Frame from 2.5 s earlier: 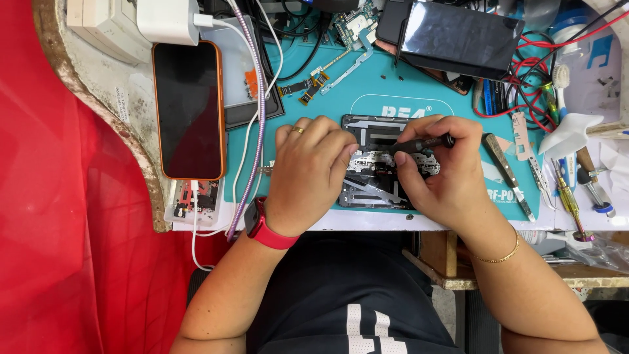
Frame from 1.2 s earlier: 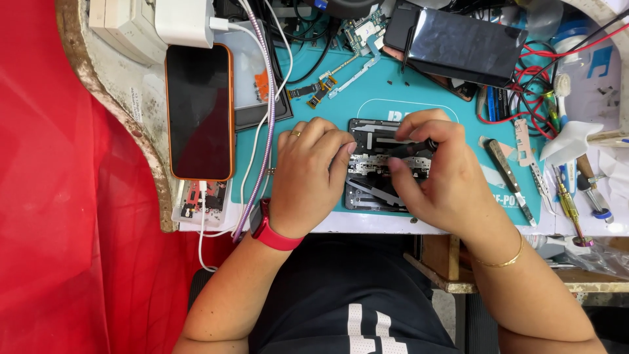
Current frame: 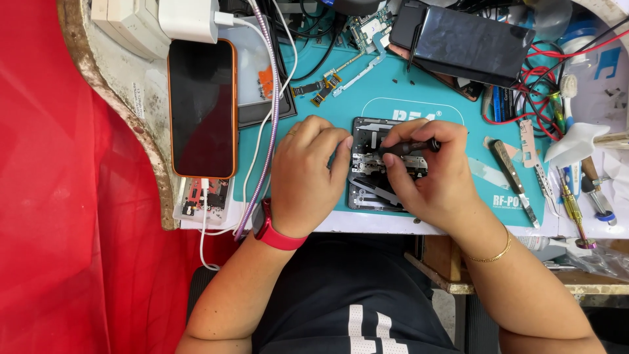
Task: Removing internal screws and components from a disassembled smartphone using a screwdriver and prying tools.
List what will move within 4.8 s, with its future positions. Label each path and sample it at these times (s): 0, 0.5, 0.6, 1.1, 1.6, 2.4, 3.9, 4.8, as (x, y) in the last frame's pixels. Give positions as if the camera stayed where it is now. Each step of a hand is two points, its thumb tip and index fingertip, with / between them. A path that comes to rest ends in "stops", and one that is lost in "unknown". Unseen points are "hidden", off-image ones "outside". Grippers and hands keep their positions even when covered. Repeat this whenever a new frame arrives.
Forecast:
black precision screwdriver: (410, 148) (398, 151) (397, 150) (388, 154) (389, 153) (390, 152) (583, 165) (558, 179)
left hand: (345, 137)/(346, 143) (351, 148)/(350, 154) (350, 148)/(349, 154) (350, 149)/(349, 154) (349, 149)/(348, 155) (350, 148)/(349, 154) (288, 154)/(301, 146) (374, 163)/(390, 161)
right hand: (392, 156)/(419, 143) (381, 158)/(410, 143) (375, 154)/(404, 144) (372, 153)/(392, 147) (379, 162)/(386, 152) (399, 163)/(397, 148) (583, 181)/(609, 144) (435, 167)/(426, 161)

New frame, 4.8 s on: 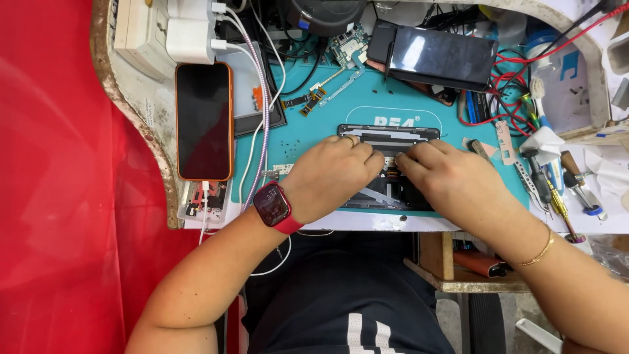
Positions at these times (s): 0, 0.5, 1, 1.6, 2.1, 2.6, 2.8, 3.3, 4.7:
foldable phone chassis: (388, 168) (388, 168) (388, 168) (388, 168) (388, 168) (388, 168) (388, 168) (390, 171) (397, 179)
long silver hinge plate: (388, 161) (389, 160) (385, 144) (320, 116) (326, 120) stops
left hand: (359, 164)/(373, 162) (365, 162)/(374, 159) (361, 146)/(380, 136) (302, 118)/(315, 113) (300, 133)/(312, 122) (356, 202)/(346, 187) (364, 207)/(374, 205) (373, 207)/(388, 198) (333, 186)/(335, 175)
right hand: (415, 166)/(407, 161) (409, 170)/(411, 163) (396, 154)/(394, 155) (332, 113)/(337, 118) (396, 118)/(392, 114) (515, 194)/(512, 186) (463, 164)/(457, 150) (449, 136)/(434, 131) (556, 208)/(565, 207)

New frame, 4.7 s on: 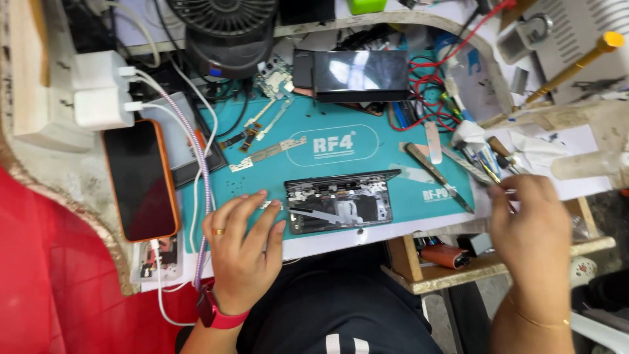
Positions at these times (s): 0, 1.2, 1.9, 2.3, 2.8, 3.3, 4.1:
curved metal tweezers: (477, 172) (384, 195) (374, 189) (372, 192) (375, 202) (380, 194) (387, 197)
left hand: (279, 218)/(279, 207) (321, 237)/(326, 225) (318, 234)/(323, 223) stops
right hand: (496, 191)/(503, 189) (413, 201)/(386, 190) (409, 202)/(378, 188) (390, 194)/(379, 190) (386, 205)/(379, 200) (393, 196)/(385, 191) (399, 202)/(392, 191)

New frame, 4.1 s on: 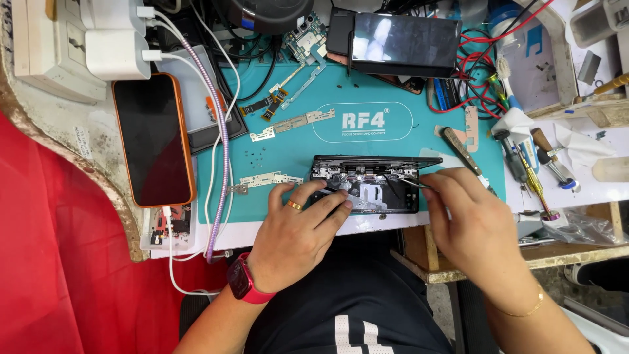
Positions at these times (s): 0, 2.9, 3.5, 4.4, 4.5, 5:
foldable phone chassis: (369, 181) (372, 180) (371, 180) (389, 181) (389, 180) (415, 175)
curved metal tweezers: (418, 184) hidden (458, 206) (460, 220) (460, 222) (483, 241)
left hand: (338, 216)/(348, 205) (321, 167)/(328, 136) (324, 156)/(336, 151) (315, 182)/(329, 172) (311, 180)/(325, 174) (323, 164)/(337, 141)
right hand: (432, 191)/(426, 178) (600, 253)/(606, 247) (441, 204)/(437, 213) (432, 215)/(439, 220) (432, 216)/(434, 226) (451, 223)/(448, 241)

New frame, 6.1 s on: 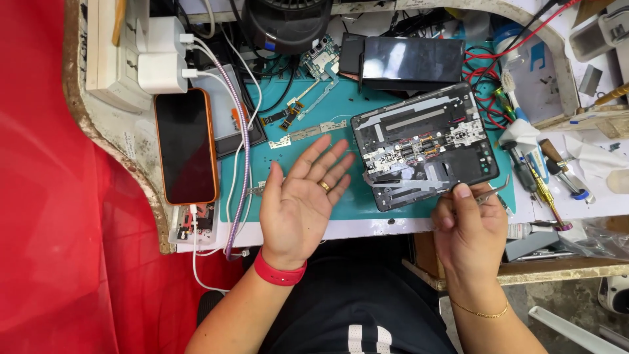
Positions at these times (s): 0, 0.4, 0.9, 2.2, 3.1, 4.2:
foldable phone chassis: (425, 147) (419, 148) (412, 156) (465, 166) (392, 176) (407, 198)
curved metal tweezers: (488, 195) (478, 195) (471, 204) (516, 229) (407, 278) (480, 247)
left hand: (270, 164)/(328, 136) (357, 195)/(355, 165) (363, 199)/(347, 178) (307, 130)/(321, 101) (398, 246)/(382, 119) (350, 189)/(363, 163)
right hand: (461, 186)/(459, 183) (455, 189)/(452, 190) (444, 199)/(444, 203) (491, 213)/(492, 212) (395, 244)/(402, 221) (453, 232)/(447, 219)

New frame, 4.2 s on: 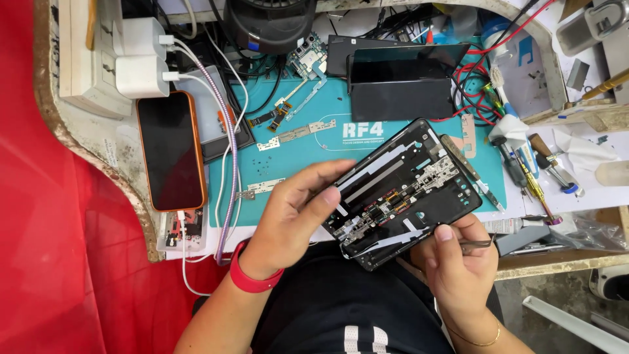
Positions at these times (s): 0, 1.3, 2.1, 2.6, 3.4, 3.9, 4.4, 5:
foldable phone chassis: (398, 197) (393, 215) (392, 218) (411, 240) (389, 215) (371, 190) stops
curved metal tweezers: (473, 244) (461, 258) (460, 256) (455, 269) (427, 249) (413, 239) (437, 243) (397, 192)
left hand: (338, 191)/(351, 163) (354, 198)/(367, 176) (355, 202)/(369, 180) (373, 241)/(388, 218) (362, 183)/(364, 153) (316, 342)/(338, 303) unknown
right hand: (445, 229)/(439, 216) (430, 253)/(426, 274) (429, 254)/(433, 267) (427, 271)/(422, 271) (416, 259)/(418, 259) (400, 233)/(400, 243) (439, 254)/(422, 246) (408, 201)/(399, 191)

